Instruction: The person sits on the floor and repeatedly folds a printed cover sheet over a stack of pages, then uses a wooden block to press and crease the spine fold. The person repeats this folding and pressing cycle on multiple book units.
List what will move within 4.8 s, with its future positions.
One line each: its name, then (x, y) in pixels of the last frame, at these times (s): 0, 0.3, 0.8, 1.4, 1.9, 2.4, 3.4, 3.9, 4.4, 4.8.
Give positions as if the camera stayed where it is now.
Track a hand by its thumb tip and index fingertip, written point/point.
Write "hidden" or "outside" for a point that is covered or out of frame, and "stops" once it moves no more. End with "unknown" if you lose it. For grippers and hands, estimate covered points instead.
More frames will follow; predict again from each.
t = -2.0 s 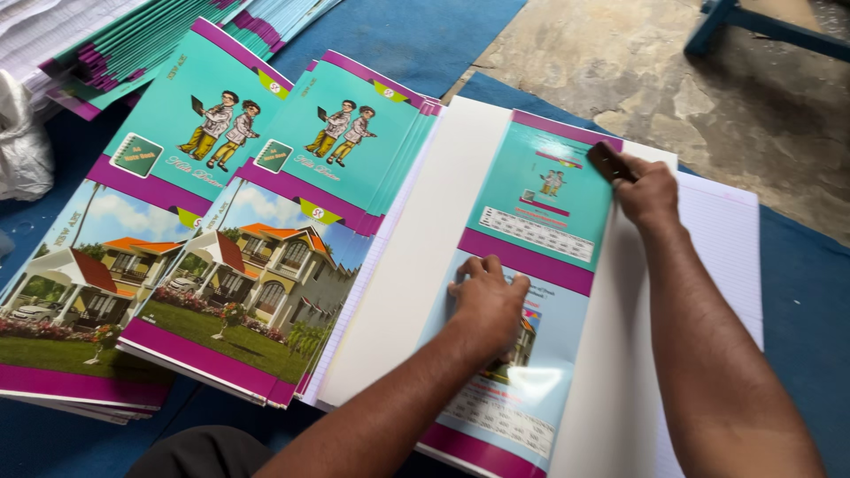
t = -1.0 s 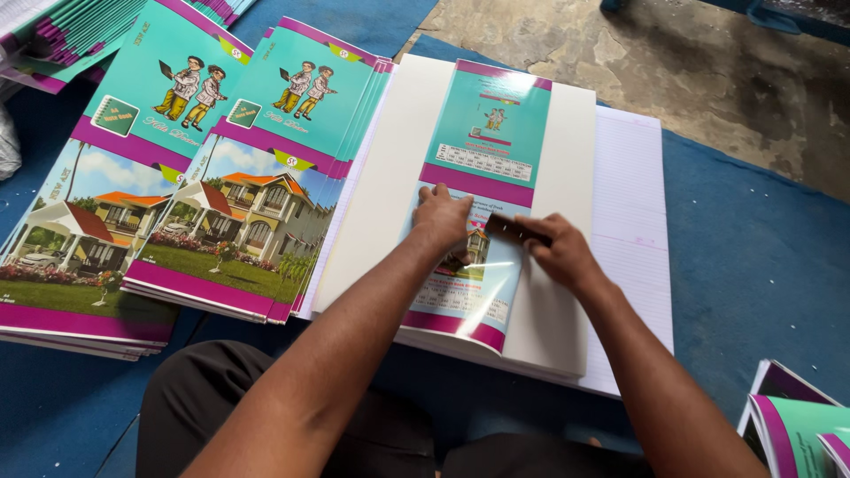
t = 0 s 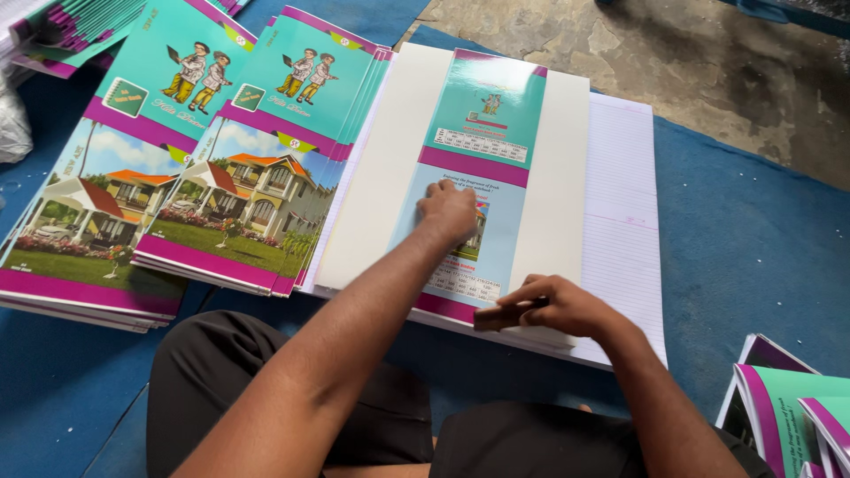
brown wooden block: (509, 316) (568, 274) (625, 284) stops
teal and magenta printed cover sheet: (471, 175) (469, 177) (468, 181) (468, 165) (406, 157) (356, 134) (280, 145) stops
left hand: (471, 226)/(466, 199) (515, 244)/(484, 203) (508, 253)/(483, 198) (494, 197)/(492, 198) (412, 133)/(403, 126) (292, 134)/(289, 111) (207, 171)/(191, 140) (287, 152)/(290, 128) (362, 179)/(347, 197) (354, 171)/(343, 196)
right hand: (525, 321)/(498, 305) (568, 280)/(561, 256) (619, 283)/(633, 269) (554, 260)/(576, 262) (553, 261)/(579, 255) (557, 263)/(575, 264) (538, 258)/(590, 244) (561, 246)/(581, 227) (565, 251)/(576, 233) (570, 250)/(584, 229)

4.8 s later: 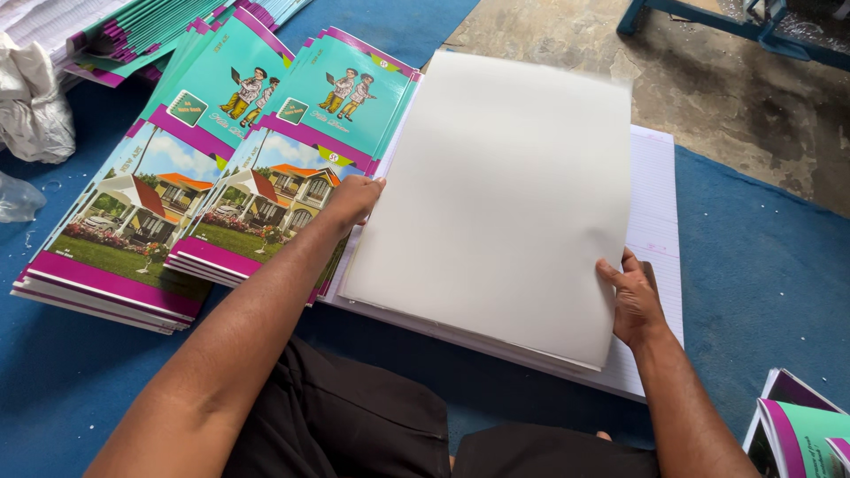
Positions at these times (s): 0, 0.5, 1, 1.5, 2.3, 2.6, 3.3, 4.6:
teal and magenta printed cover sheet: (505, 202) (509, 202) (525, 207) (553, 220) (566, 199) (542, 171) (518, 165) (511, 182)
left hand: (384, 179)/(372, 203) (391, 208)/(372, 212) (401, 214)/(397, 215) (428, 240)/(424, 239) (455, 219)/(457, 202) (480, 181)/(466, 206) (465, 193)/(462, 201) (436, 203)/(430, 193)
right hand: (596, 263)/(608, 243) (602, 259)/(610, 244) (623, 266)/(642, 246) (690, 247)/(680, 231) (555, 229)/(568, 193) (498, 227)/(512, 189) (508, 189)/(536, 146) (483, 204)/(511, 166)

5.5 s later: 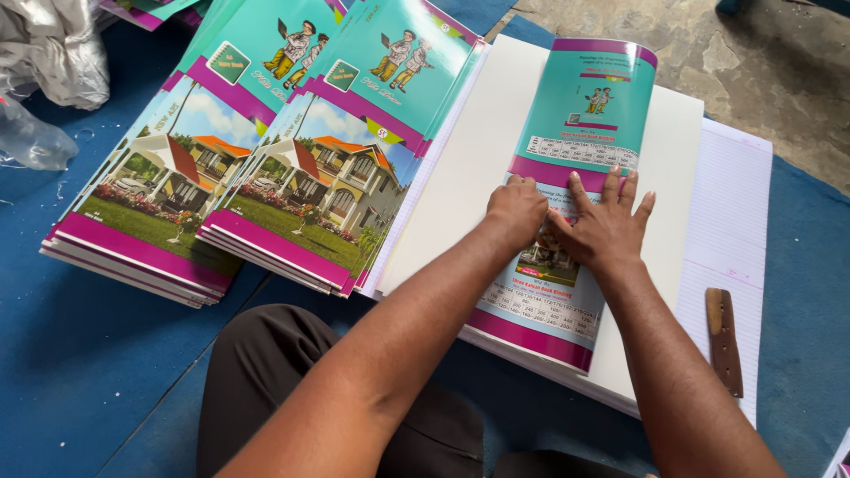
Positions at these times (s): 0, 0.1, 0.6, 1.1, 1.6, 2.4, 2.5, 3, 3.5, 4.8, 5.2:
brown wooden block: (724, 343) (724, 343) (724, 343) (724, 343) (724, 343) (626, 260) (625, 254) (643, 192) (652, 144) (644, 106) (630, 157)
left hand: (535, 240)/(531, 205) (546, 243)/(532, 212) (530, 258)/(542, 201) (527, 260)/(544, 202) (528, 261)/(545, 198) (529, 264)/(547, 201) (526, 262)/(544, 205) (527, 259)/(549, 199) (531, 254)/(548, 196) (534, 249)/(545, 199) (518, 261)/(544, 196)
right hand: (547, 213)/(575, 175) (549, 214)/(574, 175) (546, 214)/(571, 178) (570, 226)/(586, 194) (685, 321)/(727, 304) (615, 265)/(605, 231) (610, 263)/(600, 233) (619, 201)/(614, 176) (634, 153)/(635, 128) (637, 123)/(642, 100) (626, 170)/(626, 147)

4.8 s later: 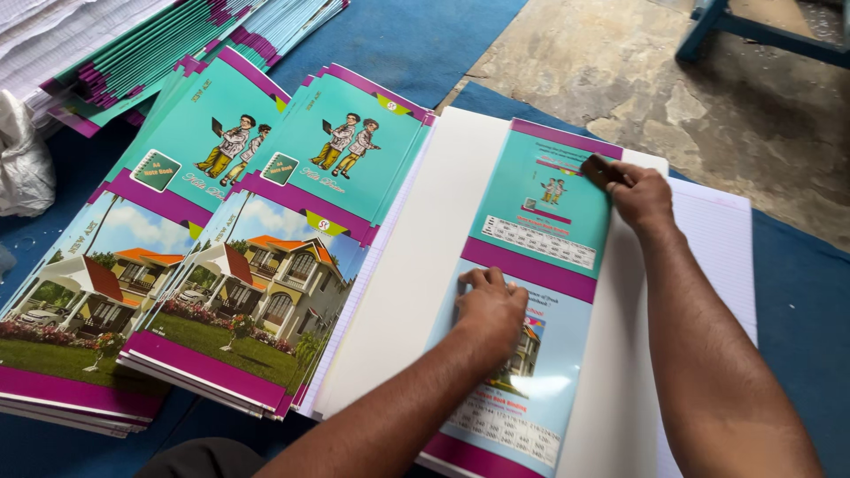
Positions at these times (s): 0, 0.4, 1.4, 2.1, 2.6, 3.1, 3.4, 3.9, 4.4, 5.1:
brown wooden block: (611, 177) (598, 234) (570, 445) outside (715, 468) (733, 477) stops
teal and magenta printed cover sheet: (529, 275) (526, 270) (527, 283) (525, 282) (520, 281) (512, 273) (511, 267) (438, 262) (367, 226) (296, 216)
left hand: (501, 347)/(511, 286) (485, 359)/(511, 280) (486, 363)/(511, 280) (503, 338)/(508, 307) (584, 399)/(545, 311) (558, 363)/(553, 354) (544, 339)/(540, 337) (441, 247)/(428, 246) (282, 223)/(285, 213) (204, 240)/(191, 214)
right hand: (610, 187)/(612, 162) (601, 241)/(599, 215) (576, 449)/(554, 415) outside/(559, 462) (709, 445)/(713, 425) (636, 401)/(676, 387) (620, 403)/(648, 407) (618, 400)/(645, 407) (616, 401)/(651, 399) (622, 402)/(652, 392)

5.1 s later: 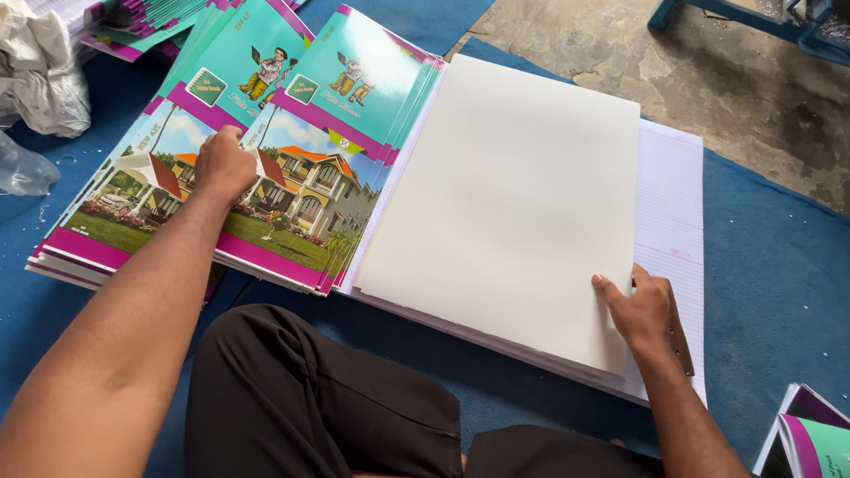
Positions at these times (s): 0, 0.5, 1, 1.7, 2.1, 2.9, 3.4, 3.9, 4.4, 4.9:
teal and magenta printed cover sheet: (515, 210) (521, 207) (527, 205) (564, 220) (587, 208) (541, 167) (543, 173) (535, 182) (534, 186) (533, 189)
left hand: (250, 153)/(237, 131) (293, 147)/(297, 130) (413, 195)/(402, 203) (447, 222)/(443, 215) (452, 219)/(458, 208) (490, 194)/(481, 201) (486, 198)/(469, 199) (463, 198)/(460, 191) (460, 196)/(458, 190) (497, 218)/(496, 205)
right hand: (596, 280)/(619, 276) (618, 269)/(640, 255) (631, 271)/(644, 256) (682, 251)/(691, 230) (625, 232)/(622, 200) (495, 222)/(498, 202) (530, 198)/(572, 152) (517, 204)/(559, 162) (511, 209)/(552, 166) (510, 209)/(549, 168)

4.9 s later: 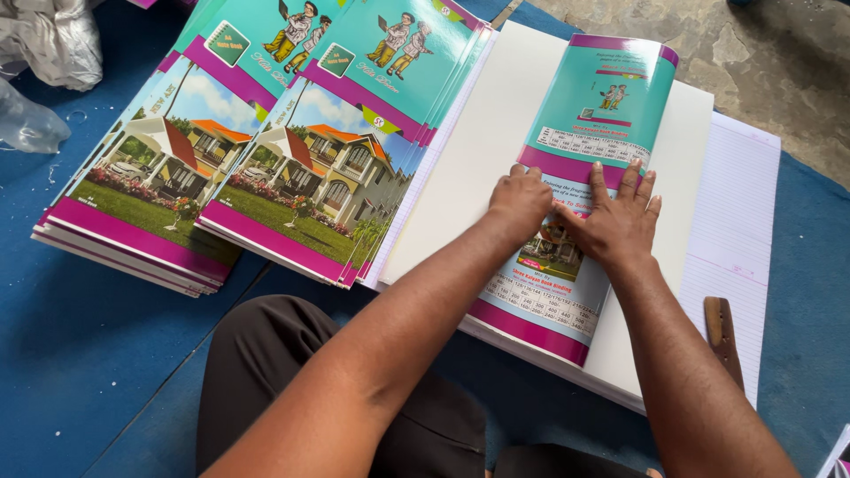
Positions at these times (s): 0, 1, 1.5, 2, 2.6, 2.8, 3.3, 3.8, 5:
brown wooden block: (724, 345) (724, 345) (724, 350) (724, 354) (690, 277) (646, 267) (645, 214) (657, 148) (666, 93)
left hand: (535, 216)/(534, 201) (533, 256)/(550, 197) (540, 258)/(555, 201) (535, 258)/(554, 200) (535, 259)/(553, 198) (534, 258)/(555, 199) (536, 256)/(557, 196) (536, 255)/(555, 192) (542, 240)/(550, 191)
right hand: (551, 207)/(598, 164) (543, 214)/(587, 175) (625, 224)/(640, 204) (700, 341)/(731, 319) (674, 278)/(665, 254) (630, 273)/(625, 240) (629, 227)/(623, 194) (642, 166)/(642, 137) (656, 117)/(656, 93)

